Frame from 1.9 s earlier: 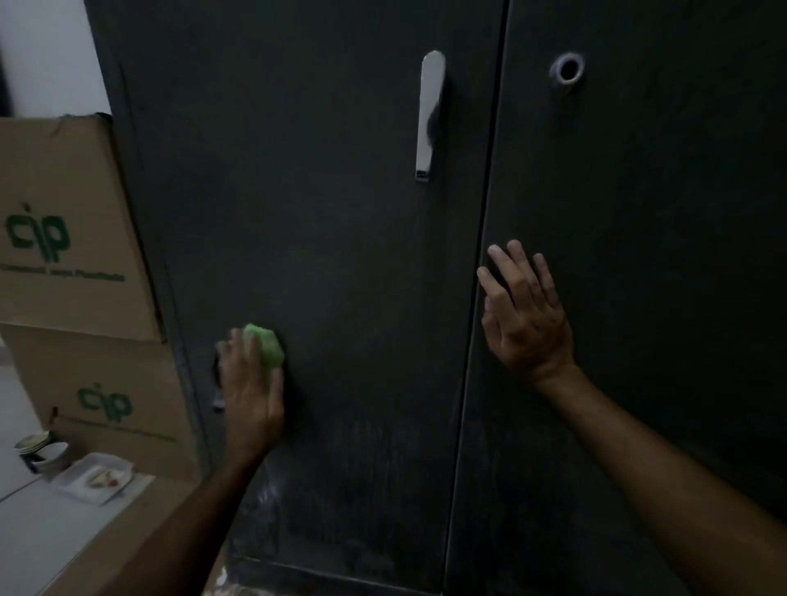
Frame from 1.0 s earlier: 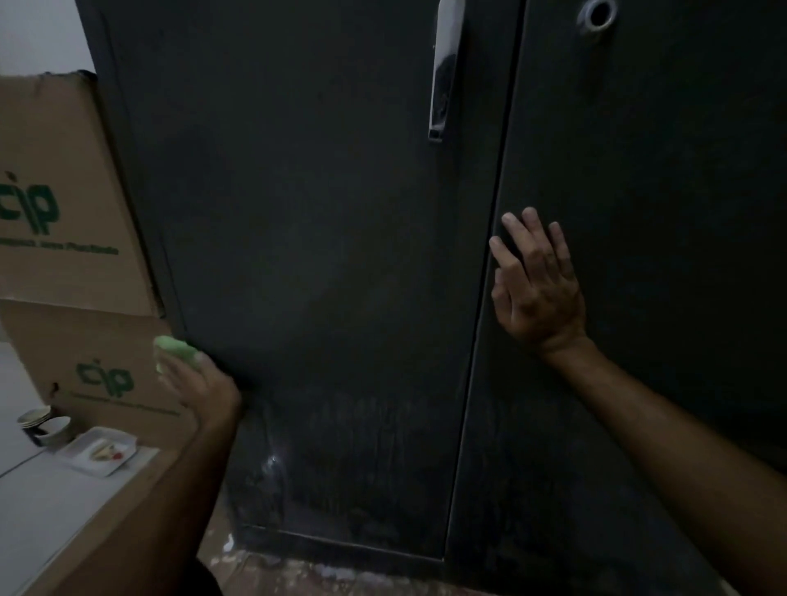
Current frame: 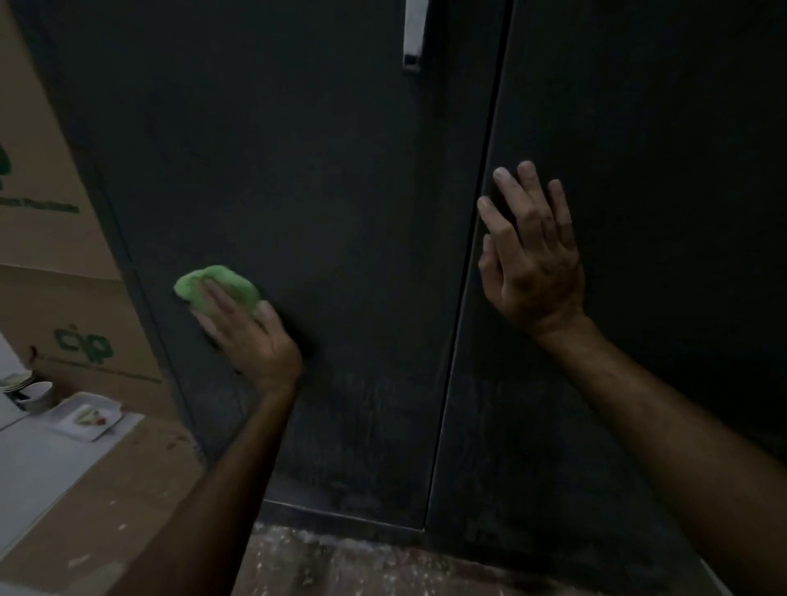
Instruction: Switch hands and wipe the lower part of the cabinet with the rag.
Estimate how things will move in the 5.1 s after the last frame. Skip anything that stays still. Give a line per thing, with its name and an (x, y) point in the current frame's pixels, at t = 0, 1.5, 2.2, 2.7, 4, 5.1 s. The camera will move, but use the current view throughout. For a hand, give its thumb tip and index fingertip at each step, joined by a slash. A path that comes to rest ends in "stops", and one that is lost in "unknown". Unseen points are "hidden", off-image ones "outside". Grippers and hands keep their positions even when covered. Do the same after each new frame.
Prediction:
green and grey microfiber rag: (218, 291) (395, 399) (384, 372) (354, 423) (265, 403) (211, 355)
left hand: (264, 303)/(212, 284) (379, 414)/(411, 396) (377, 396)/(396, 372) (336, 437)/(366, 421) (260, 423)/(276, 401) (221, 381)/(219, 352)
right hand: (496, 230)/(491, 195) (478, 357)/(491, 327) (473, 362)/(486, 333) (450, 382)/(458, 352) (371, 400)/(365, 372) (366, 396)/(360, 370)

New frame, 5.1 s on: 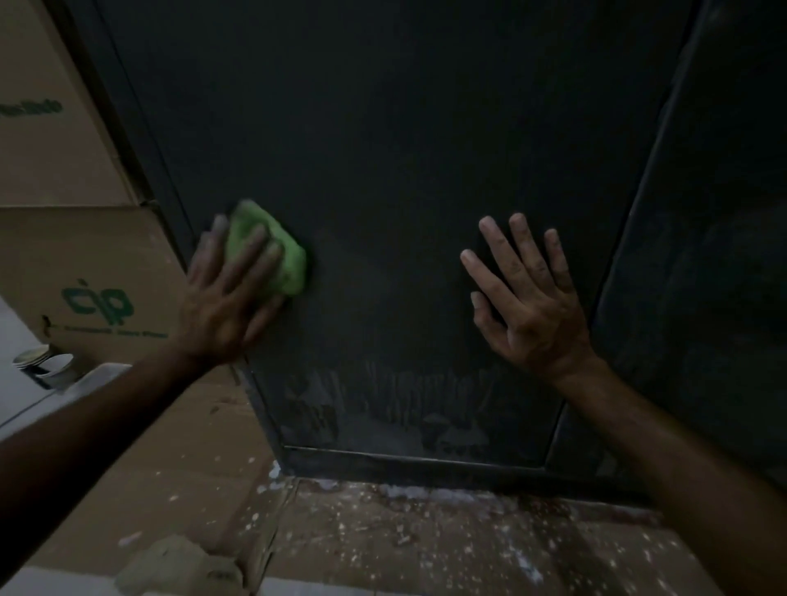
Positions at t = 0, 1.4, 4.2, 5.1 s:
green and grey microfiber rag: (262, 249) (277, 376) (339, 465) (382, 457)
left hand: (277, 289)/(273, 239) (303, 380)/(257, 365) (355, 466)/(362, 463) (390, 458)/(377, 461)
right hand: (481, 284)/(476, 241) (476, 333)/(475, 291) (479, 340)/(477, 293) (482, 342)/(475, 295)

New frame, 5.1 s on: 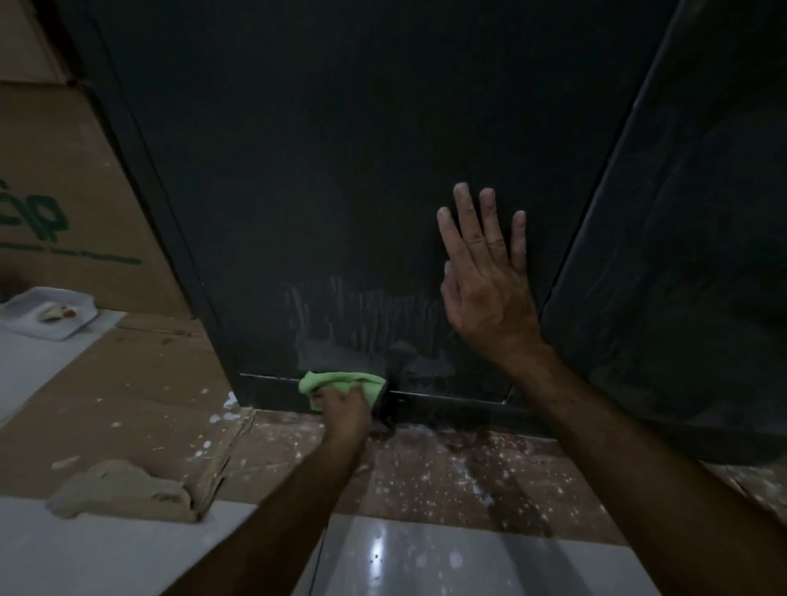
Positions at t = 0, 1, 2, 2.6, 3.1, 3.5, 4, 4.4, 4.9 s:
green and grey microfiber rag: (344, 388) (297, 303) (468, 349) (426, 316) (406, 382) (363, 386) (352, 383) (498, 377) (513, 341)
left hand: (353, 388)/(339, 394) (326, 319)/(282, 284) (445, 394)/(470, 344) (429, 227)/(472, 182) (429, 227)/(476, 183) (429, 230)/(475, 183) stops
right hand: (458, 259)/(457, 201) (464, 257)/(457, 207) (471, 356)/(454, 365) (407, 344)/(425, 313) (403, 421)/(388, 390) (352, 426)/(345, 403) (344, 421)/(331, 397) (498, 417)/(501, 380) (514, 373)/(525, 341)

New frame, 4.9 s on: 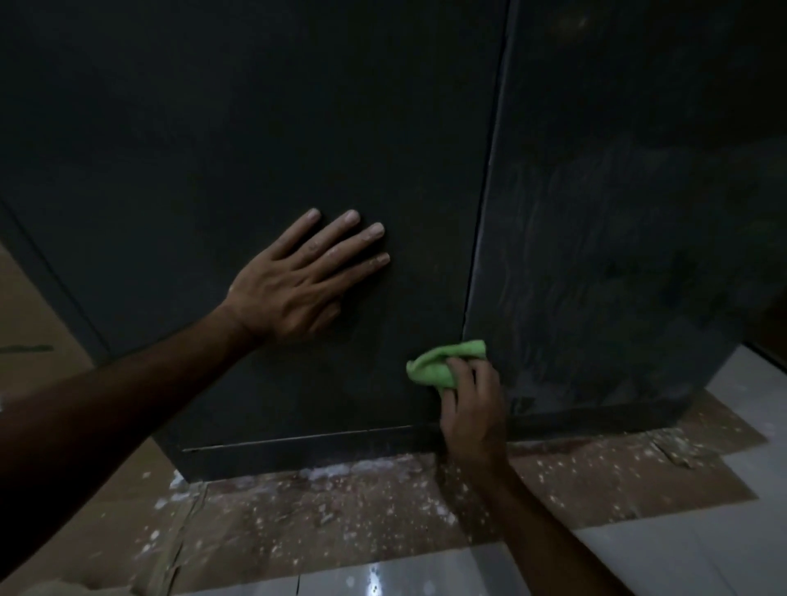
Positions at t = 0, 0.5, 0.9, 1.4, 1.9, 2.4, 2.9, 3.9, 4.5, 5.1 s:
green and grey microfiber rag: (444, 365) (458, 342) (399, 252) (478, 218) (630, 274) (572, 269) (590, 286) (576, 230) outside (690, 280)
left hand: (347, 288)/(377, 240) (344, 287)/(370, 232) (344, 283)/(353, 232) (345, 290)/(366, 238) (433, 267)/(456, 202) (442, 250)/(471, 191) (483, 274)/(502, 225) (514, 283)/(528, 207) (558, 274)/(585, 201) (554, 275)/(582, 206)
right hand: (450, 394)/(454, 363) (457, 367)/(463, 336) (410, 294)/(398, 254) (471, 252)/(488, 211) (605, 286)/(636, 273) (556, 295)/(571, 263) (587, 328)/(587, 294) (602, 258)/(585, 221) outside (696, 305)/(703, 275)

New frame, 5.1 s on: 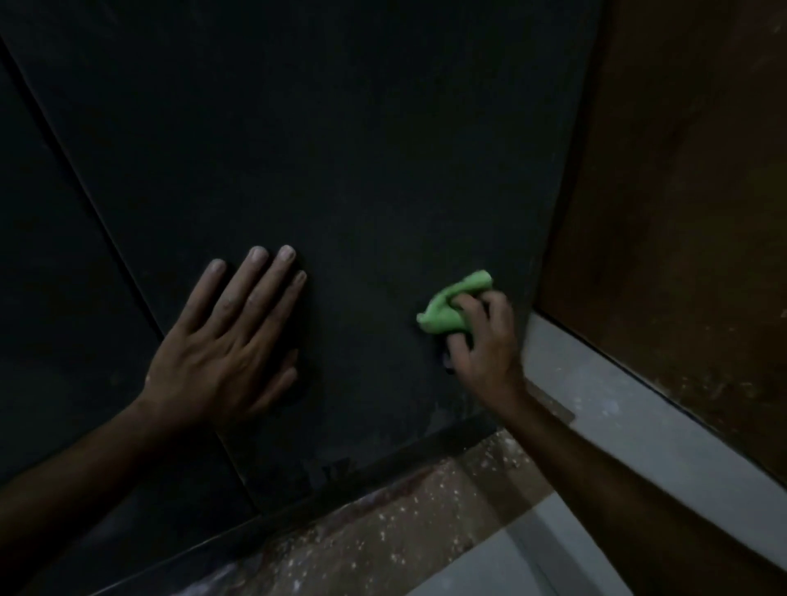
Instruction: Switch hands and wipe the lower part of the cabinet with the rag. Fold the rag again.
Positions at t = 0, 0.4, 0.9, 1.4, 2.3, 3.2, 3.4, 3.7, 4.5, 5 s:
green and grey microfiber rag: (453, 306) (467, 332) (517, 358) (476, 375) (329, 468) (480, 349) (491, 387) (434, 334) (318, 409) (229, 502)
left hand: (293, 342)/(290, 265) (291, 344)/(290, 263) (298, 345)/(294, 266) (296, 344)/(294, 267) (295, 346)/(297, 269) (299, 346)/(296, 268) (298, 347)/(297, 270) (297, 351)/(295, 270) (264, 444)/(246, 368) (187, 482)/(211, 456)
right hand: (463, 330)/(461, 299) (472, 357)/(472, 328) (509, 379)/(515, 352) (465, 398)/(472, 371) (329, 498)/(323, 465) (465, 371)/(480, 344) (488, 391)/(508, 373) (419, 356)/(436, 321) (328, 363)/(291, 370) (245, 437)/(233, 442)

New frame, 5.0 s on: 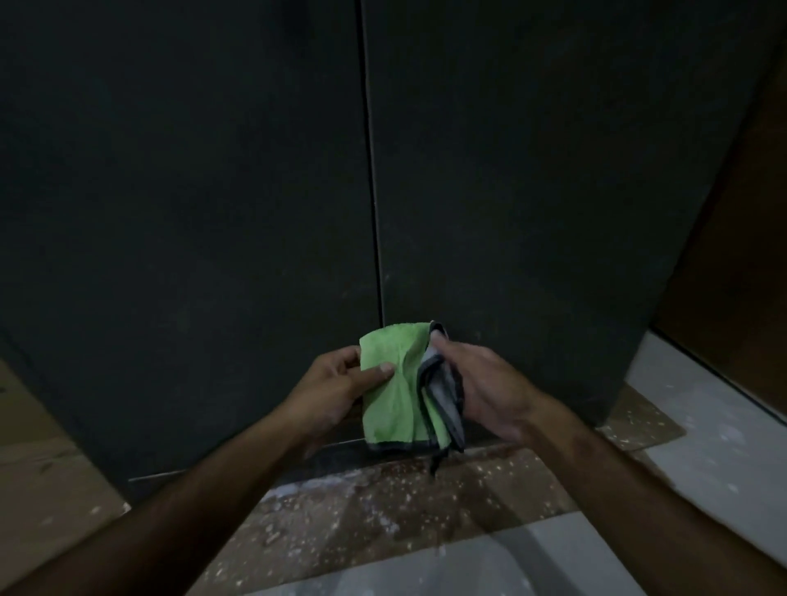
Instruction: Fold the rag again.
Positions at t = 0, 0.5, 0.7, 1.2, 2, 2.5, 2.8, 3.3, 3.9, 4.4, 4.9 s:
green and grey microfiber rag: (409, 388) (429, 348) (445, 370) (502, 353) (391, 375) (395, 418) (392, 225) (380, 369) (303, 343) (307, 396) (339, 393)
left hand: (391, 365)/(395, 359) (415, 365)/(430, 343) (382, 373)/(410, 342) (360, 322)/(369, 274) (339, 284)/(353, 238) (341, 286)/(354, 240) (335, 292)/(338, 229) (307, 337)/(315, 314) (262, 334)/(271, 349) (289, 382)/(298, 373) (288, 355)/(290, 359)
right hand: (427, 346)/(411, 353) (409, 345)/(411, 336) (452, 355)/(444, 353) (506, 344)/(520, 334) (386, 400)/(367, 380) (398, 465)/(381, 431) (407, 260)/(397, 228) (388, 374)/(379, 352) (331, 312)/(317, 303) (329, 366)/(321, 344) (378, 333)/(356, 349)

